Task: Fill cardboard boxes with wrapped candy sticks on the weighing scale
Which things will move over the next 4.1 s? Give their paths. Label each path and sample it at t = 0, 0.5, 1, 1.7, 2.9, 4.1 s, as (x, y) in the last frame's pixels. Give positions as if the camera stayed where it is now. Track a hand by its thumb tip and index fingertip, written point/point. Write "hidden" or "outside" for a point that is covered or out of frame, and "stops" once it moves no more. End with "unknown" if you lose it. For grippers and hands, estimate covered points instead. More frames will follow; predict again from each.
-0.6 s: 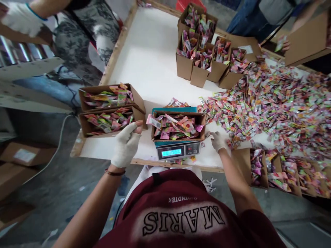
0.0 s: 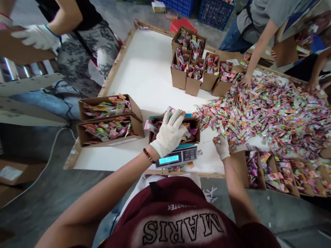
cardboard box of candy sticks: (175, 130) (175, 130) (175, 130) (175, 130) (175, 130) (97, 157)
cardboard box of candy sticks: (247, 169) (247, 169) (247, 169) (247, 169) (247, 169) (227, 133)
small bunch of wrapped candy sticks: (175, 112) (147, 127) (157, 159) hidden hidden hidden
left hand: (184, 133)/(184, 130) (148, 123)/(147, 125) (162, 160)/(162, 156) (130, 145)/(133, 137) (172, 141)/(172, 124) (89, 180)/(99, 172)
right hand: (216, 140)/(214, 138) (188, 134)/(185, 132) (160, 166)/(155, 164) (196, 137)/(194, 126) (194, 137)/(195, 134) (227, 149)/(226, 147)

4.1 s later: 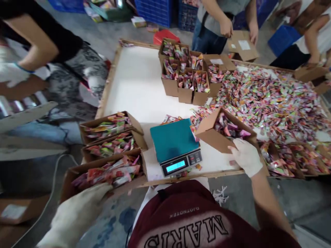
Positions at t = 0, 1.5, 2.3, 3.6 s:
cardboard box of candy sticks: (106, 176) (118, 127) stops
cardboard box of candy sticks: (226, 131) (178, 142) stops
left hand: (102, 200)/(111, 190) (149, 190)/(147, 185) (151, 185)/(151, 177) (166, 168)/(158, 157)
right hand: (228, 145)/(227, 144) (197, 131)/(197, 125) (195, 128)/(188, 125) (217, 129)/(215, 127)

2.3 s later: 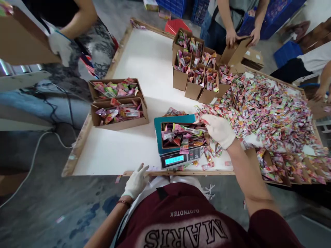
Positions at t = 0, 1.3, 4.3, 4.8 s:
cardboard box of candy sticks: (265, 166) (265, 166) (265, 166) (259, 157)
left hand: (148, 175)/(149, 167) (173, 159)/(165, 146) unknown
right hand: (206, 124)/(199, 120) (227, 128)/(224, 126) (235, 124)/(236, 122) (254, 160)/(258, 158)

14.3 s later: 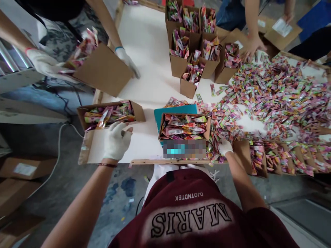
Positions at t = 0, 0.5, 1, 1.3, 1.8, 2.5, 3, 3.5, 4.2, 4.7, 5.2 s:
cardboard box of candy sticks: (185, 127) (185, 127) (185, 127) (185, 127) (185, 127) (174, 132) (95, 156) (100, 119) (107, 118) stops
cardboard box of candy sticks: (192, 78) (192, 78) (192, 78) (192, 78) (192, 78) (192, 78) (189, 73) (196, 67) (191, 121) (195, 126) (195, 126)
left hand: (132, 129)/(130, 127) (151, 148)/(151, 146) (147, 158)/(147, 156) (149, 148)/(149, 145) (171, 138)/(171, 133) (171, 146)/(175, 146) (102, 170)/(111, 164) (103, 132)/(108, 130) (148, 144)/(147, 138) (159, 157)/(157, 151) (163, 151)/(162, 145)

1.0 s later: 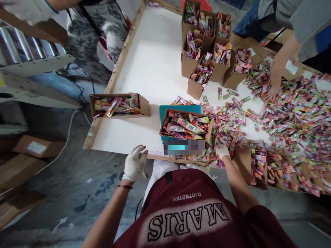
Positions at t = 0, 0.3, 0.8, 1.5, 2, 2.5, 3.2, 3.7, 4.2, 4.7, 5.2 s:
cardboard box of candy sticks: (186, 125) (186, 125) (186, 125) (175, 129) (98, 142) (109, 108) (114, 108) stops
cardboard box of candy sticks: (200, 79) (200, 79) (200, 79) (200, 79) (198, 74) (205, 69) (193, 119) (195, 123) stops
handful of wrapped candy sticks: hidden hidden hidden hidden hidden hidden hidden hidden (235, 121) (196, 120) hidden
left hand: (146, 152)/(146, 149) (149, 141)/(150, 139) (171, 134)/(172, 128) (171, 142)/(175, 143) (103, 157)/(112, 152) (109, 121)/(114, 120) (149, 137)/(148, 132) (157, 151)/(157, 146) (162, 146)/(162, 141) (157, 150)/(156, 144) (163, 142)/(163, 136)
right hand: (214, 161)/(214, 157) (221, 137)/(222, 130) (218, 122)/(215, 124) (211, 108)/(211, 106) (187, 75)/(190, 79) (213, 84)/(214, 85) (215, 123)/(213, 112) (215, 141)/(214, 137) (229, 131)/(228, 130) (195, 124)/(192, 113) unknown

